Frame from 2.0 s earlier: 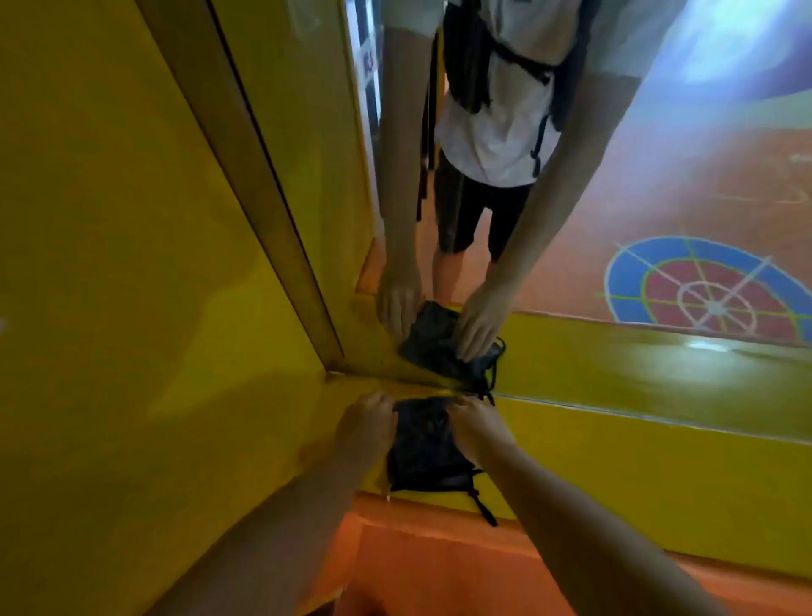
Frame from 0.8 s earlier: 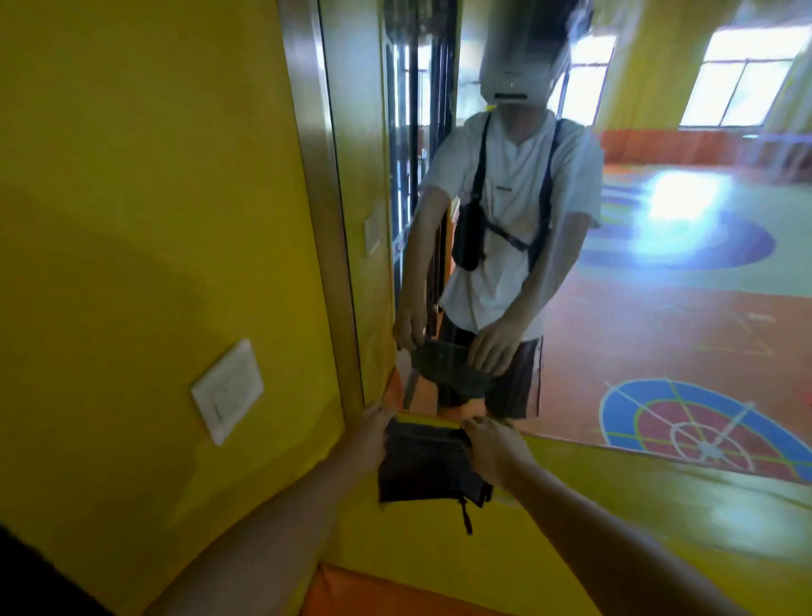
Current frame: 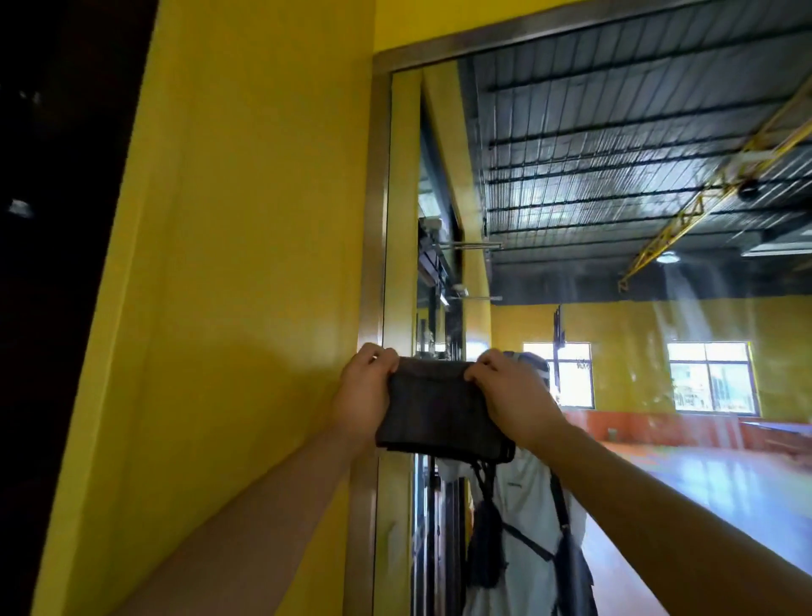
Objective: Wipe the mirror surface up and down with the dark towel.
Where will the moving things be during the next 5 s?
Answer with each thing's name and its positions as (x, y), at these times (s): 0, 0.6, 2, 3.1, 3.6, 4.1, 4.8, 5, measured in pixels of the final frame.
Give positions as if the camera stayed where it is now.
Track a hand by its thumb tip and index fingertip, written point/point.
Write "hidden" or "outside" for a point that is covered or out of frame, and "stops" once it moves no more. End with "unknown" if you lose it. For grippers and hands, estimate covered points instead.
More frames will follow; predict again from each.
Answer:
dark gray and yellow towel: (439, 410) (425, 278) (428, 364) (422, 555) outside outside outside outside
left hand: (383, 370)/(393, 372) (395, 257)/(388, 246) (413, 359)/(408, 328) (408, 558)/(401, 518) outside outside outside outside
right hand: (488, 392)/(469, 380) (443, 255)/(453, 246) (441, 360)/(442, 327) (427, 572)/(428, 527) outside outside outside outside

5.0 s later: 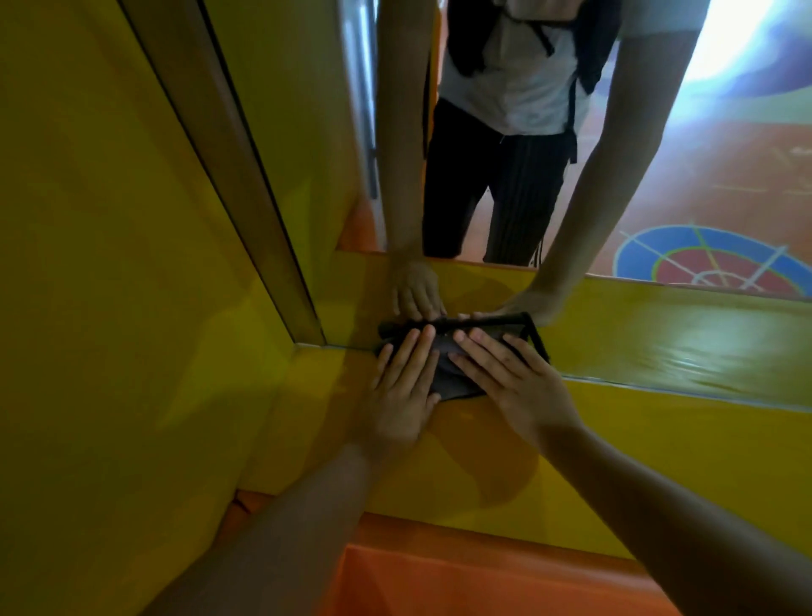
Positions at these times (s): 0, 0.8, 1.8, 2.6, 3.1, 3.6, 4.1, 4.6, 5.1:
dark gray and yellow towel: (450, 362) (539, 76) hidden hidden hidden hidden hidden (607, 219) (536, 345)
left hand: (438, 390)/(431, 344) (453, 134)/(495, 71) unknown
right hand: (490, 374)/(459, 340) (622, 104)/(571, 9) unknown

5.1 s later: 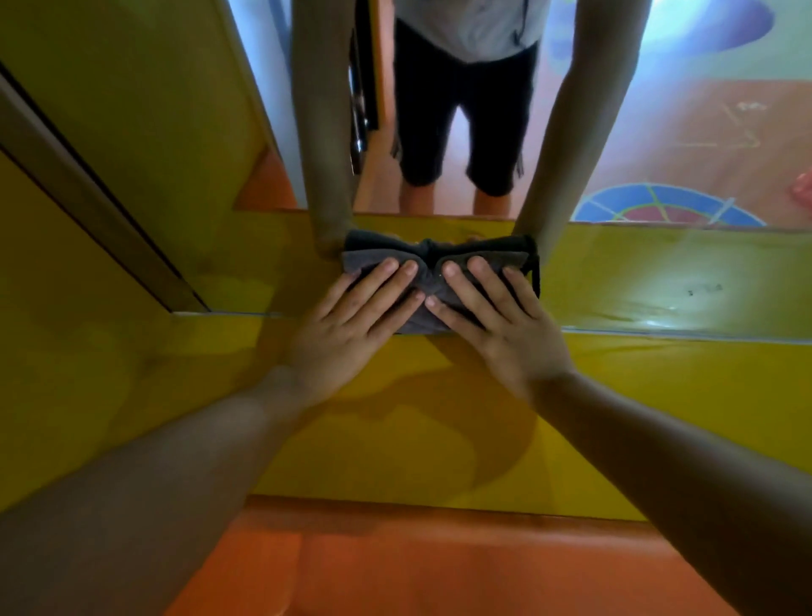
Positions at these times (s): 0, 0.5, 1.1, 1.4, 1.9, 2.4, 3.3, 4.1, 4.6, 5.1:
dark gray and yellow towel: (433, 291) (489, 303) outside hidden hidden hidden hidden hidden hidden hidden
left hand: (393, 313)/(414, 281) (449, 309)/(474, 289) outside unknown
right hand: (469, 312)/(439, 283) (539, 323)/(504, 296) outside unknown

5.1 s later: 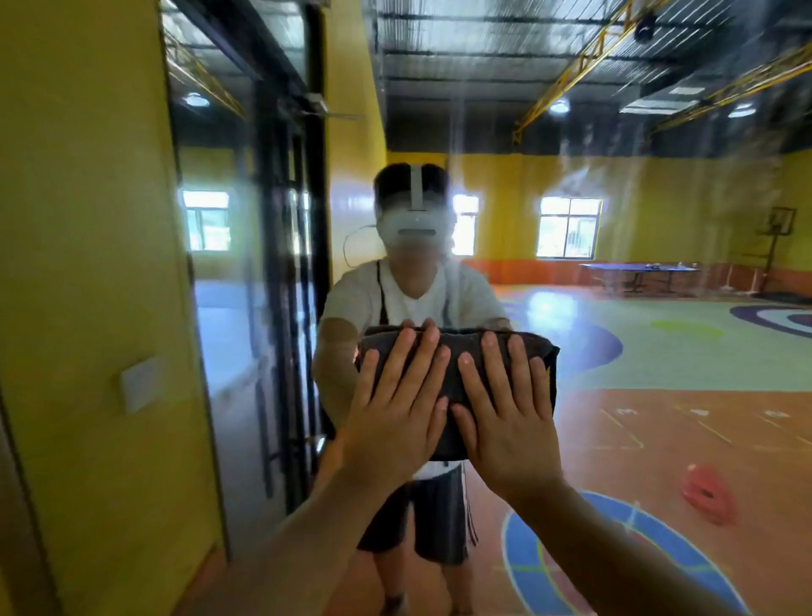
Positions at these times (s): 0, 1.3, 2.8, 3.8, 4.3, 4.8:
dark gray and yellow towel: (454, 394) outside (560, 333) outside outside (611, 92)
left hand: (442, 394)/(440, 340) outside (519, 350)/(537, 296) outside outside (594, 78)/(593, 16)
right hand: (460, 397)/(470, 348) outside (620, 358)/(584, 304) outside outside (629, 81)/(633, 25)

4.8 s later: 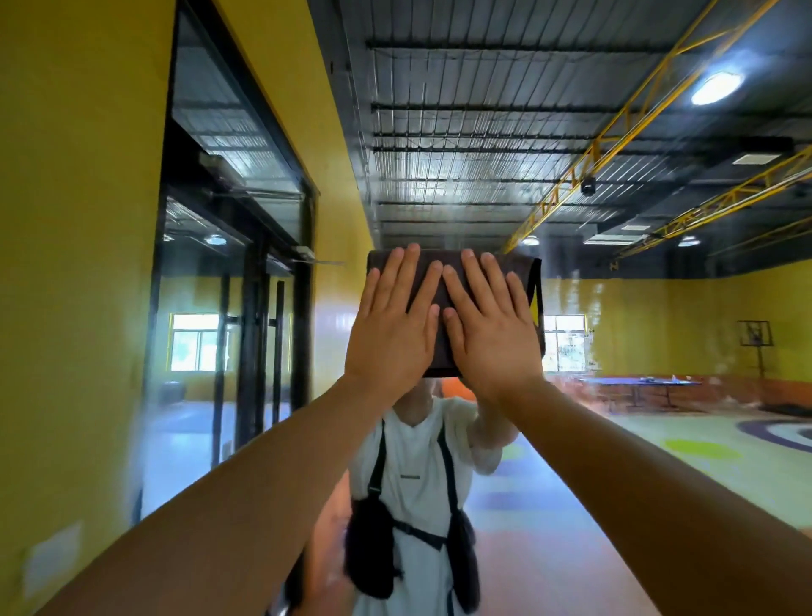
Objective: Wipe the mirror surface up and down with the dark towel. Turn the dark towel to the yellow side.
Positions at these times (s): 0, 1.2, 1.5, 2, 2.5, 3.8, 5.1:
dark gray and yellow towel: (447, 314) (450, 429) (452, 416) (459, 420) outside outside outside
left hand: (429, 306)/(426, 265) (435, 420)/(424, 372) (439, 410)/(426, 358) (426, 473)/(432, 461) outside outside outside
right hand: (454, 309)/(456, 270) (457, 433)/(460, 382) (455, 423)/(461, 371) (472, 449)/(467, 402) outside outside outside

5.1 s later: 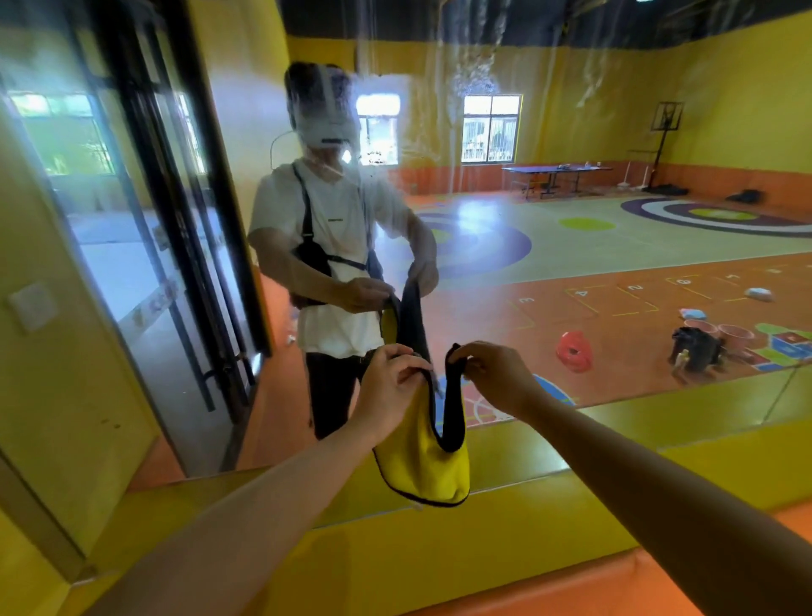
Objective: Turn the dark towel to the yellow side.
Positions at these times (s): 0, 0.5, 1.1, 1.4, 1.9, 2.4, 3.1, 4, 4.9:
dark gray and yellow towel: (425, 445) (432, 457) (428, 458) (438, 425) (452, 427) (481, 420) (450, 456) (467, 429) (427, 436)
left hand: (419, 376)/(429, 369) (428, 391)/(425, 383) (417, 393)/(420, 382) (401, 421)/(401, 418) (398, 362)/(405, 364) (447, 400)/(443, 388) (459, 380)/(451, 374) (390, 438)/(387, 448) (413, 375)/(418, 380)
right hand: (470, 371)/(450, 367) (434, 393)/(426, 361) (441, 384)/(431, 382) (450, 359)/(447, 360) (482, 346)/(476, 349) (475, 349)/(492, 360) (458, 410)/(450, 383) (499, 354)/(499, 361) (418, 383)/(427, 385)

